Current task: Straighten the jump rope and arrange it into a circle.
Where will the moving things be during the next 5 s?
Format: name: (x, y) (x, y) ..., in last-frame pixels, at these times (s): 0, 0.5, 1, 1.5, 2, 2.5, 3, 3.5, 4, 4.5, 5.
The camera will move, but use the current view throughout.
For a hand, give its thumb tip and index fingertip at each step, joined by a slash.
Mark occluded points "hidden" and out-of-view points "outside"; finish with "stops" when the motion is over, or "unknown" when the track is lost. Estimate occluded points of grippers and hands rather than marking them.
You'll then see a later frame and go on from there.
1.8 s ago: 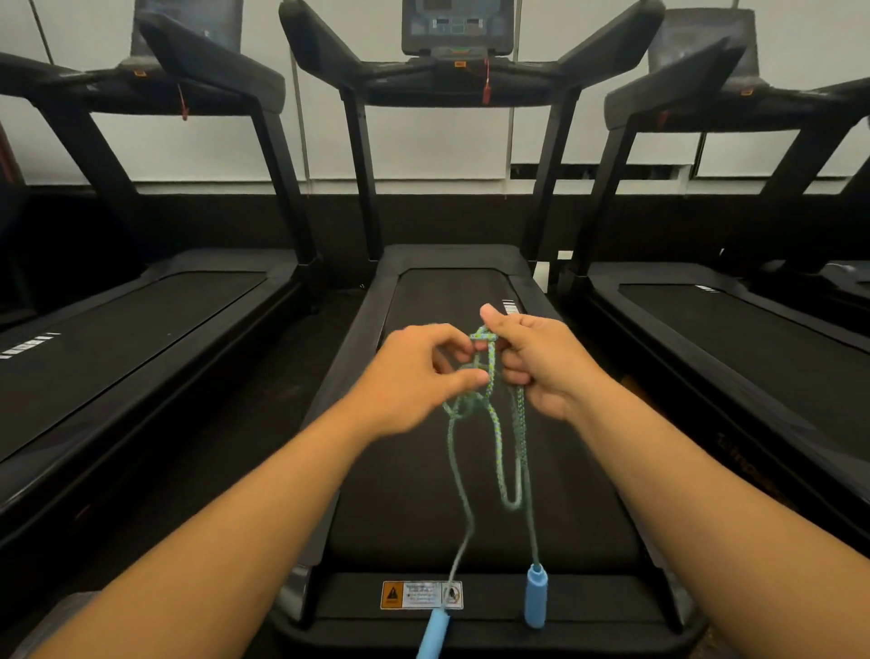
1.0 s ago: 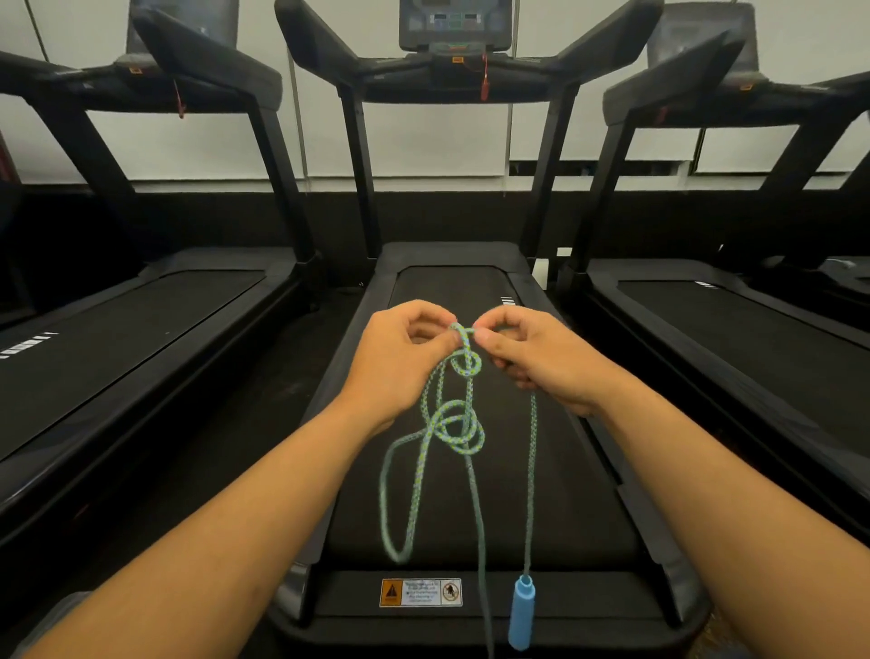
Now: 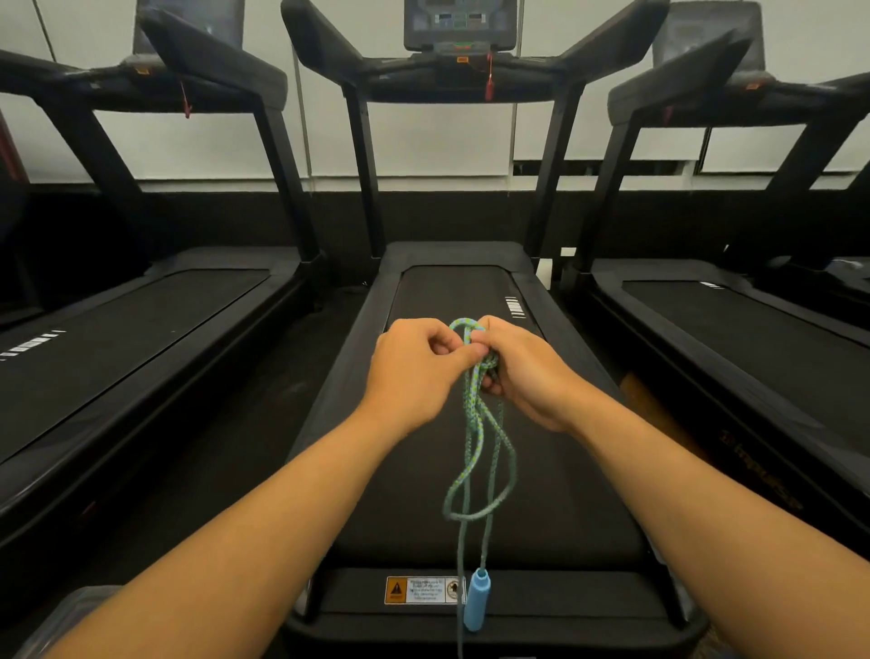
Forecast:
green jump rope with blue handles: (474, 414) (469, 383) (507, 397) (496, 412) (477, 398) (459, 375) (482, 410) (473, 438) (459, 424) (476, 464) (471, 468)
left hand: (482, 347)/(462, 361) (357, 271)/(343, 270) (347, 348)/(349, 347) (486, 347)/(481, 362) (465, 304)/(464, 327) (402, 271)/(409, 284) (454, 342)/(457, 324) (496, 338)/(484, 334) (412, 268)/(409, 281) (374, 325)/(374, 340) (454, 398)/(468, 406)
right hand: (470, 335)/(482, 350) (510, 354)/(514, 366) (533, 335)/(532, 344) (500, 327)/(500, 349) (496, 348)/(500, 362) (500, 352)/(489, 371) (502, 338)/(480, 345) (491, 335)/(475, 352) (506, 390)/(482, 398) (508, 346)/(489, 345) (488, 332)/(475, 338)

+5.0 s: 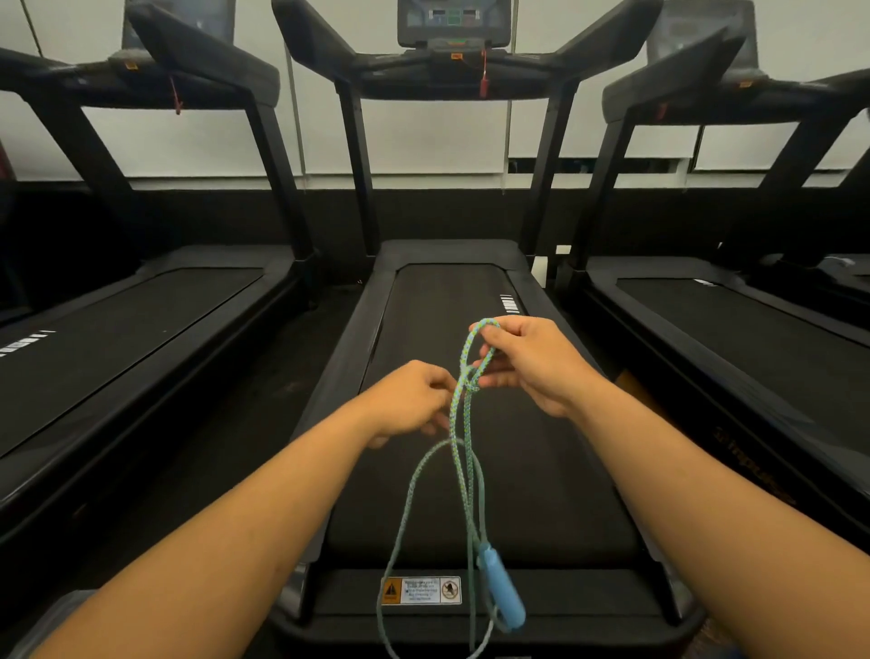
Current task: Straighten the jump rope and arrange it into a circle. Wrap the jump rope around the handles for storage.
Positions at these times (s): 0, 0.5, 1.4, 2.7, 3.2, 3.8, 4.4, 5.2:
green jump rope with blue handles: (465, 469) (471, 449) (492, 459) (466, 432) (477, 412) (475, 436) (479, 465) (464, 425)
left hand: (447, 398)/(461, 406) (463, 353)/(466, 361) (465, 334)/(477, 341) (468, 372)/(466, 362) (337, 310)/(345, 312) (419, 330)/(416, 337) (483, 347)/(483, 344) (336, 177)/(345, 179)
right hand: (482, 331)/(468, 337) (478, 339)/(481, 326) (462, 355)/(453, 335) (468, 354)/(482, 359) (494, 377)/(506, 367) (491, 372)/(502, 360) (480, 359)/(492, 350) (499, 350)/(520, 343)

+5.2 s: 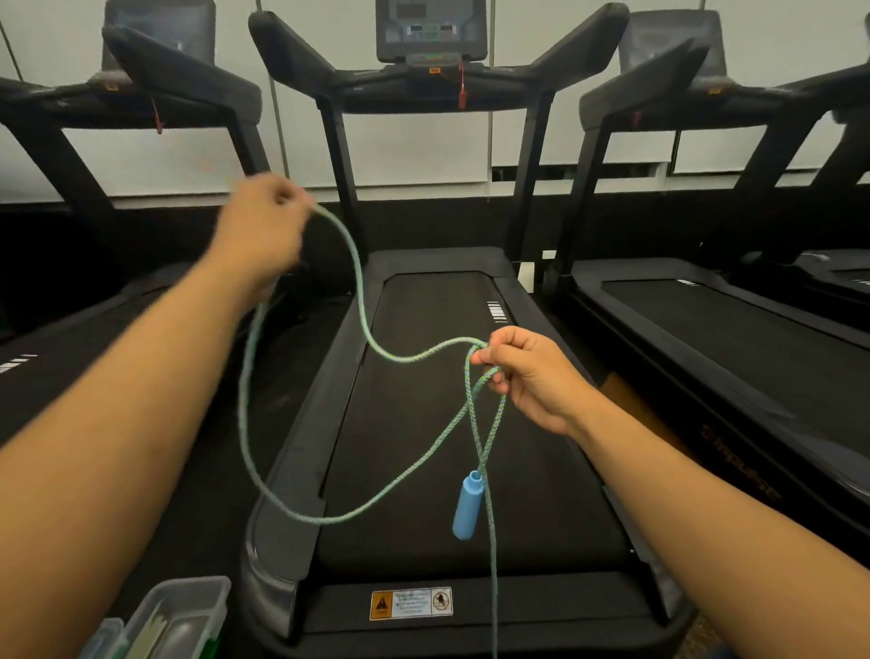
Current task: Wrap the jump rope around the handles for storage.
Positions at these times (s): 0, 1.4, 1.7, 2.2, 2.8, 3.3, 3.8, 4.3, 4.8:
green jump rope with blue handles: (442, 435) (438, 415) (398, 401) (448, 448) (458, 444) (473, 454) (465, 465) (463, 506) (476, 450)
left hand: (307, 197)/(317, 198) (380, 239)/(377, 250) (376, 206)/(376, 215) (408, 264)/(399, 283) (483, 373)/(475, 385) (422, 448)/(422, 437) (443, 401)/(451, 416) (440, 360)/(434, 389) (444, 388)/(434, 402)
right hand: (474, 359)/(494, 351) (481, 380)/(485, 362) (466, 394)/(459, 378) (443, 350)/(432, 359) (480, 316)/(448, 351) (510, 302)/(479, 329) (490, 290)/(473, 322) (440, 424)/(443, 393) (472, 310)/(468, 338)

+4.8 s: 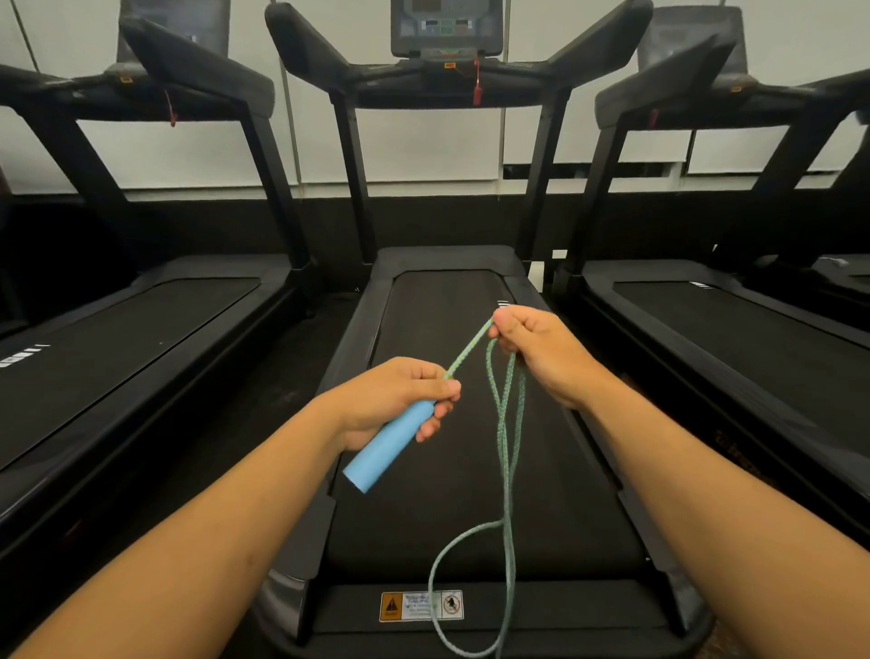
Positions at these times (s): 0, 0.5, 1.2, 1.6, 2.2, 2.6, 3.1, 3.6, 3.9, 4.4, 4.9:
green jump rope with blue handles: (496, 455) (464, 461) (445, 401) (460, 395) (404, 398) (458, 415) (406, 386) (470, 420) (434, 381) (414, 386) (444, 389)
left hand: (464, 391)/(454, 405) (470, 386)/(507, 350) (437, 433)/(482, 403) (478, 419)/(528, 378) (408, 406)/(448, 371) (461, 434)/(511, 406) (412, 381)/(445, 345) (462, 446)/(516, 415) (442, 386)/(482, 346) (418, 403)/(454, 374) (441, 403)/(491, 372)
right hand: (494, 310)/(489, 339) (452, 387)/(432, 396) (469, 338)/(481, 367) (482, 374)/(466, 385) (443, 400)/(452, 431) (483, 348)/(480, 375) (439, 427)/(445, 456) (491, 336)/(495, 363) (445, 405)/(444, 433) (450, 371)/(451, 398) (473, 390)/(462, 403)

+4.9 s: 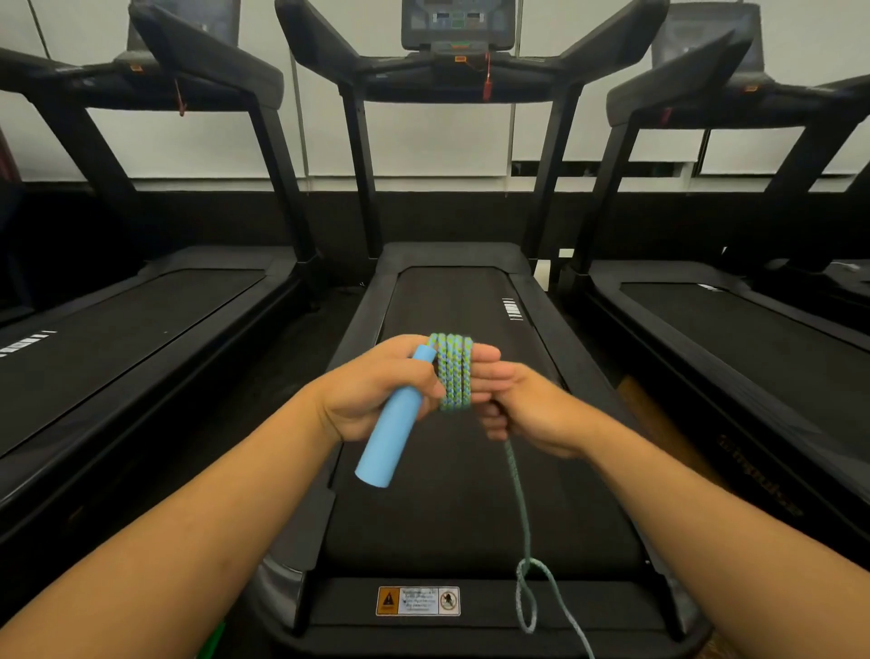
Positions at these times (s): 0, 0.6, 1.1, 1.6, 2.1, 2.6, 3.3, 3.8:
green jump rope with blue handles: (446, 385) (404, 385) (460, 395) (400, 365) (458, 401) (413, 354) (448, 413) (432, 368)
left hand: (442, 398)/(494, 368) (404, 396)/(435, 367) (448, 414)/(491, 397) (400, 371)/(428, 337) (438, 427)/(484, 401) (405, 349)/(432, 322) (420, 438)/(468, 418) (432, 377)/(467, 345)
right hand: (475, 386)/(464, 400) (459, 346)/(460, 380) (483, 362)/(474, 379) (449, 382)/(453, 416) (489, 329)/(495, 359) (430, 405)/(437, 437) (485, 335)/(492, 360) (437, 401)/(433, 434)

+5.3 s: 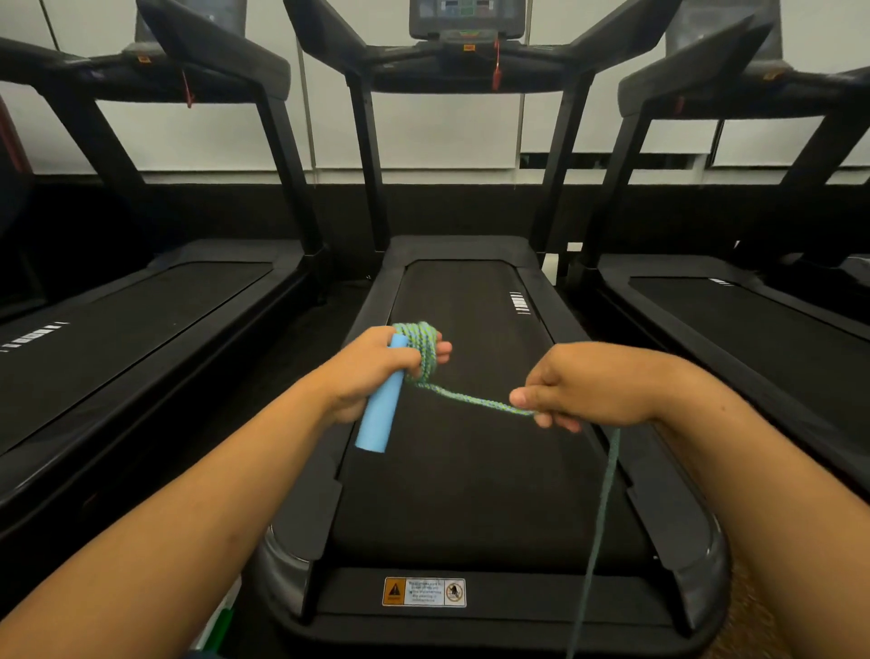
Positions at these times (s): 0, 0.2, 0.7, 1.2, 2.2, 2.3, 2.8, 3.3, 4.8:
green jump rope with blue handles: (415, 364) (406, 361) (476, 395) (412, 358) (423, 359) (411, 366) (477, 410) (401, 352) (423, 391)
left hand: (418, 375)/(444, 345) (407, 376)/(433, 347) (452, 421)/(477, 415) (410, 365)/(441, 336) (420, 359)/(452, 331) (408, 367)/(437, 341) (461, 434)/(496, 416) (399, 345)/(423, 310) (448, 338)/(444, 370)
right hand: (505, 392)/(545, 424) (479, 400)/(518, 420) (492, 352)/(497, 381) (431, 402)/(435, 438) (443, 421)/(450, 455) (440, 418)/(449, 450) (493, 342)/(500, 371) (428, 456)/(430, 468) (421, 357)/(416, 374)

